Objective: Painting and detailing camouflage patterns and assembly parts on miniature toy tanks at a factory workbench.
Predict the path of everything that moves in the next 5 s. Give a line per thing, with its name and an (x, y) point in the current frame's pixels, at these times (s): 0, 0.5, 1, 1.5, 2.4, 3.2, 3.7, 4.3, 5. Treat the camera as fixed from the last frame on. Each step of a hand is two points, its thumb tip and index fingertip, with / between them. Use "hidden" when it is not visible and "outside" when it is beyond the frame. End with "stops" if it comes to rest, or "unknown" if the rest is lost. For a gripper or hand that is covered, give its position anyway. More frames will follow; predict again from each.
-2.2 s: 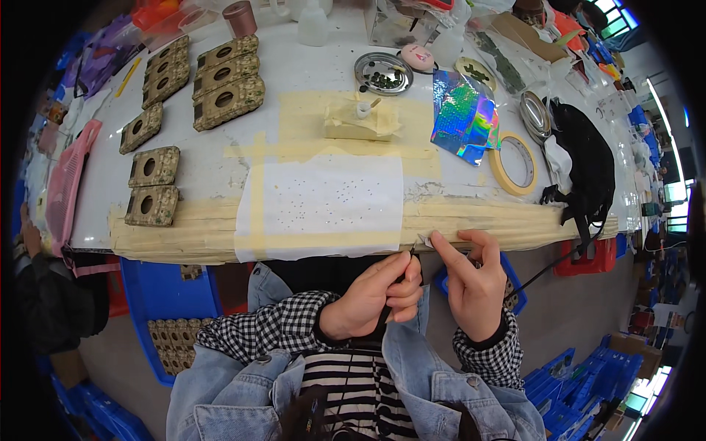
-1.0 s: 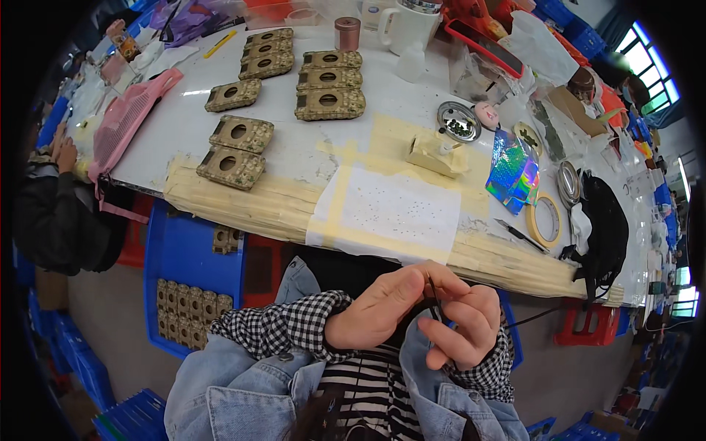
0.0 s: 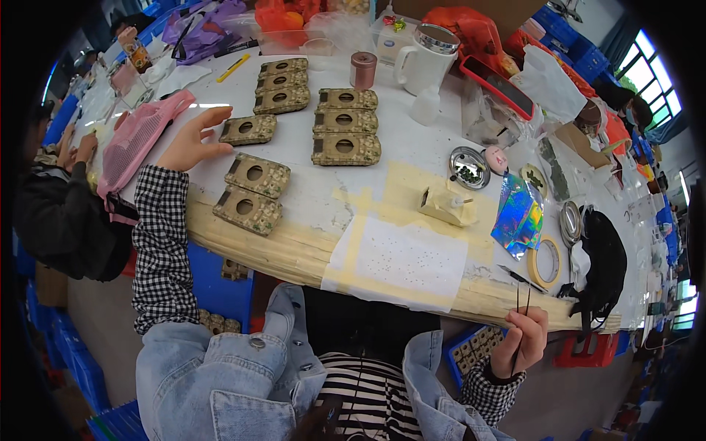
black tweezers: (518, 325) (514, 315) (516, 297) (494, 236) (482, 290) (471, 285) (509, 271) (505, 263) (451, 278)
camouflage toy tank hull: (248, 130) (232, 123) (232, 230) (379, 266) (396, 256) (394, 256) (387, 255) (329, 230) (341, 230)
small wooden-handled glue applicator: (466, 202) (466, 202) (466, 202) (471, 200) (449, 273) (434, 267) (477, 237) (465, 204) (465, 204)
left hand: (227, 147)/(230, 111) (213, 147)/(213, 118) (184, 267)/(229, 200) (344, 238)/(400, 235) (365, 240)/(397, 221) (364, 237)/(395, 221) (351, 234)/(383, 218) (276, 218)/(314, 192) (301, 217)/(335, 195)
right hand: (517, 327)/(515, 314) (511, 309)/(508, 309) (502, 283)/(511, 278) (480, 208)/(486, 197) (441, 279)/(453, 261) (438, 269)/(442, 256) (486, 237)/(488, 232) (486, 243)/(503, 213) (415, 274)/(416, 267)

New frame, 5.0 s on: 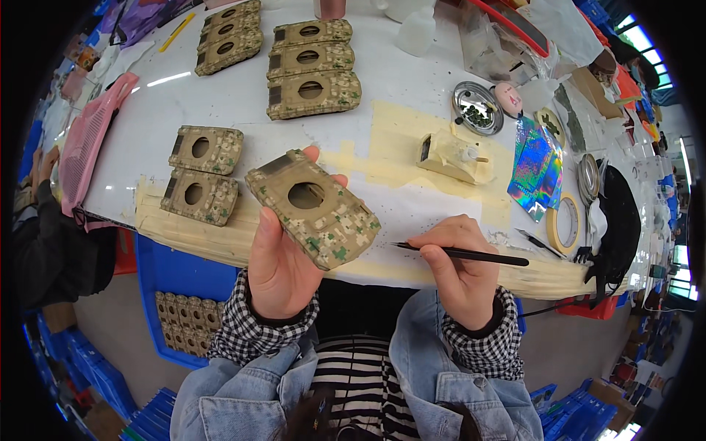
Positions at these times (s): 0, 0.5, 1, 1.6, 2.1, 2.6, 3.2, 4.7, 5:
black tweezers: (463, 254) (457, 252) (457, 252) (457, 251) (457, 251) (457, 251) (465, 250) (513, 226) (511, 228)
camouflage toy tank hull: (313, 208) (313, 211) (314, 213) (314, 213) (314, 213) (314, 212) (314, 211) (362, 304) (367, 300)
left hand: (257, 199)/(303, 157) (242, 205)/(295, 159) (240, 207)/(292, 156) (245, 209)/(294, 155) (247, 209)/(297, 153) (248, 210)/(297, 153) (247, 206)/(297, 153) (311, 315)/(396, 207) (317, 308)/(395, 209)
right hand: (418, 250)/(419, 241) (415, 250)/(414, 239) (415, 250)/(414, 239) (415, 250)/(415, 240) (415, 251)/(415, 240) (416, 250)/(416, 239) (427, 246)/(423, 238) (511, 218)/(467, 211) (502, 219)/(466, 212)

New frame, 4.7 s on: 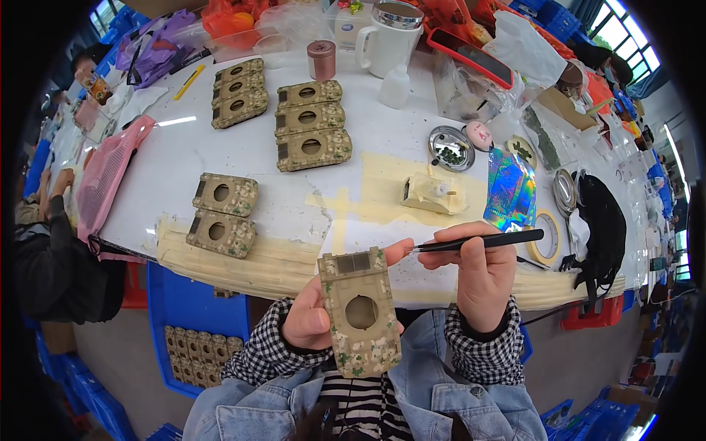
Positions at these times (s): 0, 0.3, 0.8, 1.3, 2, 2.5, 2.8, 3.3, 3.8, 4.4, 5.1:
black tweezers: (478, 241) (477, 243) (493, 257) (491, 256) (488, 253) (488, 249) (489, 290) (468, 300) stops
camouflage toy tank hull: (360, 312) (364, 310) (367, 310) (368, 318) (369, 319) (367, 313) (373, 265) (376, 259) (376, 259) hidden hidden
left hand: (320, 315)/(383, 238) (324, 311)/(383, 240) (331, 315)/(385, 244) (334, 325)/(385, 257) (336, 327)/(389, 260) (332, 311)/(388, 253) (333, 247)/(379, 221) (338, 244)/(386, 226) (339, 243)/(387, 225) unknown
right hand: (473, 234)/(441, 235) (465, 236)/(439, 236) (472, 252)/(451, 246) (462, 252)/(444, 252) (461, 248)/(442, 251) (476, 241)/(446, 246) (464, 292)/(441, 278) (421, 302)/(413, 280) (419, 305)/(409, 279) (412, 307)/(408, 279) (417, 301)/(412, 273)

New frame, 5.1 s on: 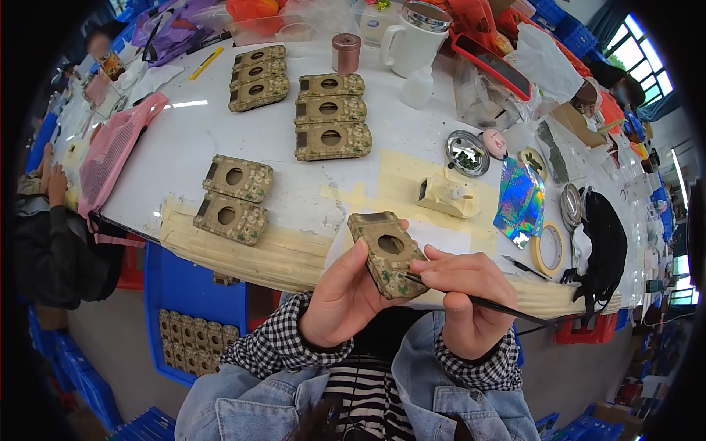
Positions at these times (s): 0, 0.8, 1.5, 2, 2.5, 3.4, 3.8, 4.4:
black tweezers: (478, 301) (476, 299) (476, 297) (476, 295) (474, 295) (474, 295) (474, 295) (523, 268)
right hand: (433, 301)/(429, 272) (428, 298)/(428, 272) (430, 296)/(428, 271) (433, 295)/(428, 270) (449, 291)/(429, 274) (432, 295)/(427, 271) (450, 290)/(429, 273) (505, 260)/(491, 245)

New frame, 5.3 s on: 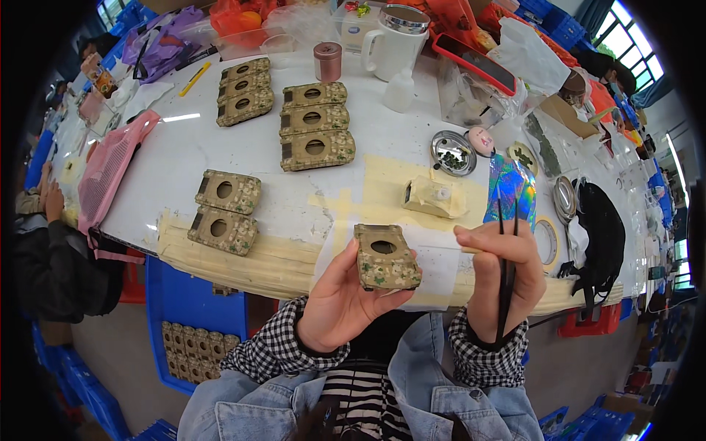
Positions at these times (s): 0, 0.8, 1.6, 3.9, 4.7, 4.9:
black tweezers: (506, 270) (469, 275) (506, 232) hidden (469, 286) (468, 285)
camouflage toy tank hull: (386, 257) hidden (375, 258) hidden hidden (357, 259)
small wooden-handled glue applicator: (468, 249) (428, 258) (474, 194) (452, 196) stops
right hand: (467, 245)/(476, 232) (432, 256)/(435, 246) (488, 195)/(493, 194) unknown

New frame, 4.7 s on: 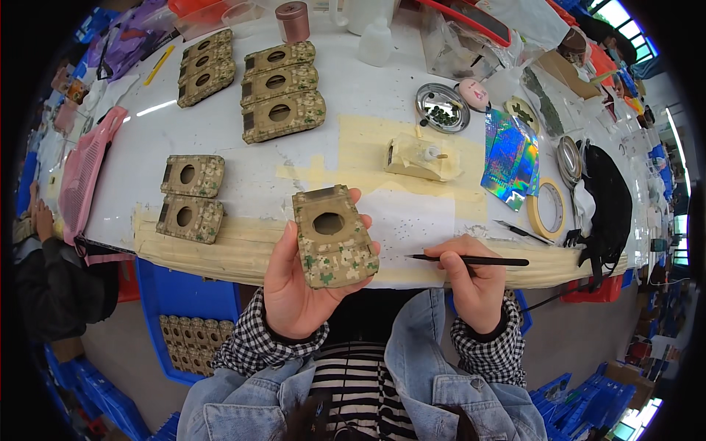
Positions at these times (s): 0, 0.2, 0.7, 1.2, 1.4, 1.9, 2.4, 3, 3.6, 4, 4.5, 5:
black tweezers: (467, 259) (467, 259) (468, 259) (476, 257) (495, 252) (488, 269) (479, 267) (474, 267) (473, 269) (474, 269) (473, 268) (474, 275)
camouflage toy tank hull: hidden (334, 236) (334, 235) (335, 235) (342, 232) (375, 241) stops
right hand: (440, 255)/(433, 254) (441, 255)/(434, 254) (443, 254)/(434, 254) (453, 249)/(440, 250) (474, 245)/(457, 243) (433, 274)/(418, 255) (422, 273)/(408, 255) (417, 272)/(403, 255) (416, 275)/(405, 255) (416, 273)/(406, 253) (418, 271)/(405, 253) (412, 282)/(406, 256)

